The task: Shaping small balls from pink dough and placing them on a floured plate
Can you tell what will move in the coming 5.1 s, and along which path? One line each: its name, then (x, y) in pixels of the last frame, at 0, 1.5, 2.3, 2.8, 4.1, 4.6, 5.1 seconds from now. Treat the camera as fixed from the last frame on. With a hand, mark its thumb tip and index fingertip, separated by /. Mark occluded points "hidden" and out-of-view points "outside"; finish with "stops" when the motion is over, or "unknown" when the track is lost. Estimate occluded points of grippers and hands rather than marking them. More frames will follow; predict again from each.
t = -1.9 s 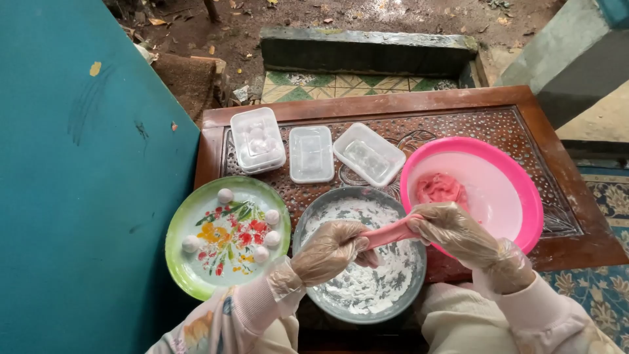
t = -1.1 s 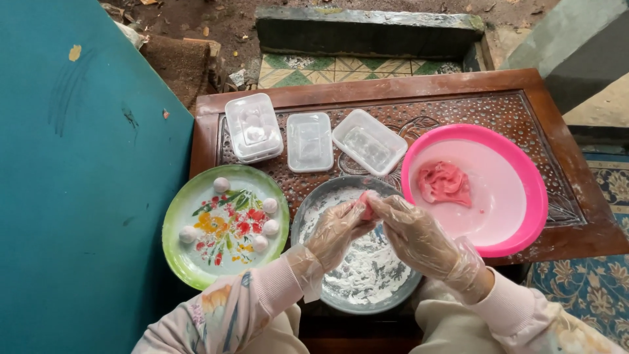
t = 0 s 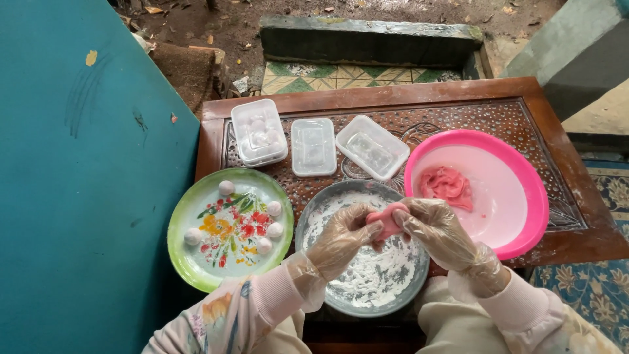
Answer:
small piece of pink dough: (387, 220) (384, 211) (392, 225) (400, 216) (387, 220) (390, 222) (392, 216)
left hand: (385, 222)/(383, 224) (378, 215)/(385, 207) (381, 223)/(389, 225) (375, 222)/(383, 225) (390, 235)/(386, 214) (388, 229)/(387, 222) (376, 225)/(381, 224)
right hand: (392, 211)/(384, 225) (375, 229)/(384, 183) (392, 220)/(396, 221) (429, 193)/(429, 199) (372, 233)/(374, 218) (394, 218)/(397, 223) (407, 201)/(405, 204)

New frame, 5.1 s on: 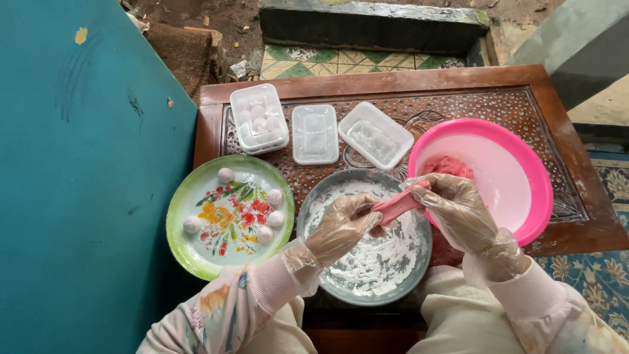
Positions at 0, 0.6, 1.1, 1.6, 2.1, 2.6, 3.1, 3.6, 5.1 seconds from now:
small piece of pink dough: (398, 205) (398, 197) (385, 197) (388, 211) (399, 212) (402, 192) (387, 200) (393, 216) (391, 200)
left hand: (381, 213)/(387, 212) (376, 203)/(384, 200) (382, 193)/(389, 192) (385, 216)/(389, 197) (383, 211)/(386, 215) (375, 209)/(383, 199) (384, 209)/(386, 196) (394, 233)/(390, 218) (387, 207)/(392, 202)
right hand: (415, 189)/(412, 192) (420, 190)/(423, 178) (386, 210)/(384, 194) (372, 227)/(375, 192) (417, 206)/(409, 207) (427, 195)/(418, 183) (385, 213)/(389, 188) (374, 218)/(394, 220) (390, 212)/(394, 192)

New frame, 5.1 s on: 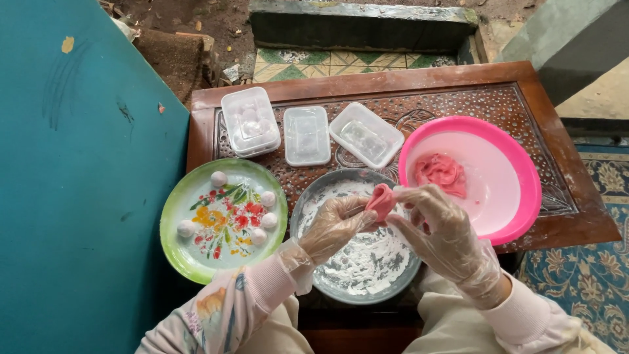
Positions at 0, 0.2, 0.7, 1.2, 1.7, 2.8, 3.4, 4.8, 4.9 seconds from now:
small piece of pink dough: (381, 202) (389, 213) (385, 220) (392, 223) (401, 214) (377, 204) (377, 203) (365, 196) (370, 199)
left hand: (378, 209)/(383, 204) (384, 219)/(391, 210) (388, 240)/(384, 216) (385, 241)/(387, 229) (383, 236)/(397, 220) (373, 213)/(378, 199) (377, 219)/(375, 199) (357, 202)/(364, 188) (363, 207)/(371, 191)
right hand: (380, 214)/(384, 194) (372, 229)/(381, 189) (373, 222)/(380, 222) (399, 188)/(392, 214) (431, 177)/(421, 193) (378, 216)/(382, 214) (383, 215)/(378, 217) (428, 210)/(406, 192) (396, 207)/(399, 191)

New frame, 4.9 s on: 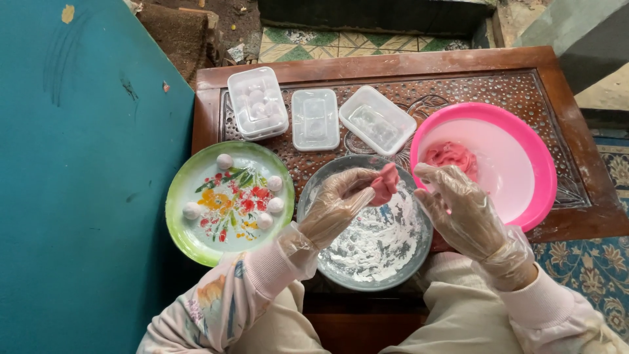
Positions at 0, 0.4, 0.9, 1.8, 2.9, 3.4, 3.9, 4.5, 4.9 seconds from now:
small piece of pink dough: (384, 184) (400, 200) (385, 196) (391, 205) (382, 190) (385, 197) (390, 203) (376, 192) (390, 199)
left hand: (377, 191)/(385, 176) (385, 205)/(391, 194) (379, 194)/(388, 192) (395, 213)/(389, 207) (387, 207)/(384, 183) (393, 213)/(392, 194) (383, 213)/(403, 196) (371, 201)/(383, 193) (386, 200)/(390, 187)
right hand: (410, 192)/(414, 176) (405, 203)/(401, 188) (393, 218)/(381, 189) (401, 218)/(395, 208) (400, 200)/(388, 187) (398, 204)/(394, 197) (404, 208)/(406, 211) (440, 199)/(442, 201) (391, 208)/(385, 181)

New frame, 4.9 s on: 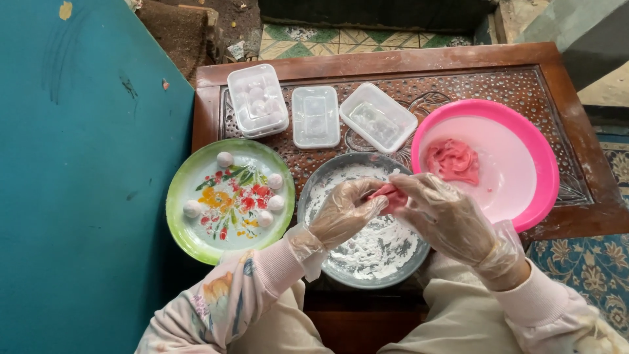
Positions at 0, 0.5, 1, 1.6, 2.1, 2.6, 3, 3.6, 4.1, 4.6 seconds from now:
small piece of pink dough: (390, 198) (391, 200) (395, 203) (404, 187) (385, 183) (396, 201) (408, 198) (403, 180) (390, 187) (394, 204)
left hand: (387, 199)/(391, 186) (394, 201)/(388, 174) (395, 206)/(392, 199) (378, 190)/(385, 197) (379, 183)/(390, 181) (400, 213)/(397, 210) (399, 212)/(398, 219) (384, 194)/(398, 199) (391, 201)/(396, 187) (396, 215)/(389, 197)
right hand: (391, 206)/(386, 180) (386, 205)/(387, 177) (393, 213)/(388, 204) (429, 171)/(424, 181) (393, 200)/(381, 184) (375, 219)/(379, 193) (423, 173)/(415, 203) (419, 172)/(413, 180) (381, 203)/(391, 171) (378, 215)/(380, 197)

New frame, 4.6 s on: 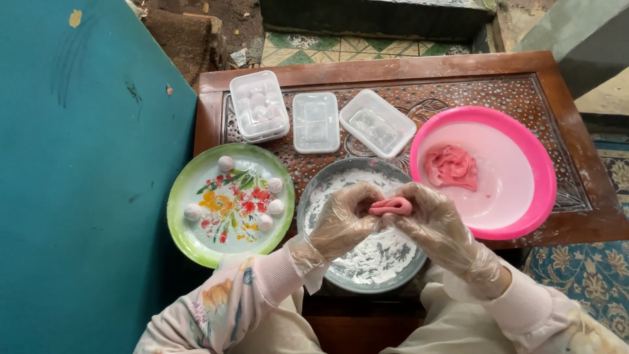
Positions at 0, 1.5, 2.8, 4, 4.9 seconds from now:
small piece of pink dough: (391, 206) (390, 190) (412, 197) (395, 209) (415, 194)
left hand: (394, 218)/(386, 199) (396, 206)/(396, 186) (393, 224)/(403, 201) (400, 221)/(397, 207) (393, 215)/(404, 202)
right hand: (375, 218)/(377, 200) (391, 205)/(394, 187) (447, 170)/(434, 182) (388, 216)/(391, 202) (447, 176)/(434, 176)

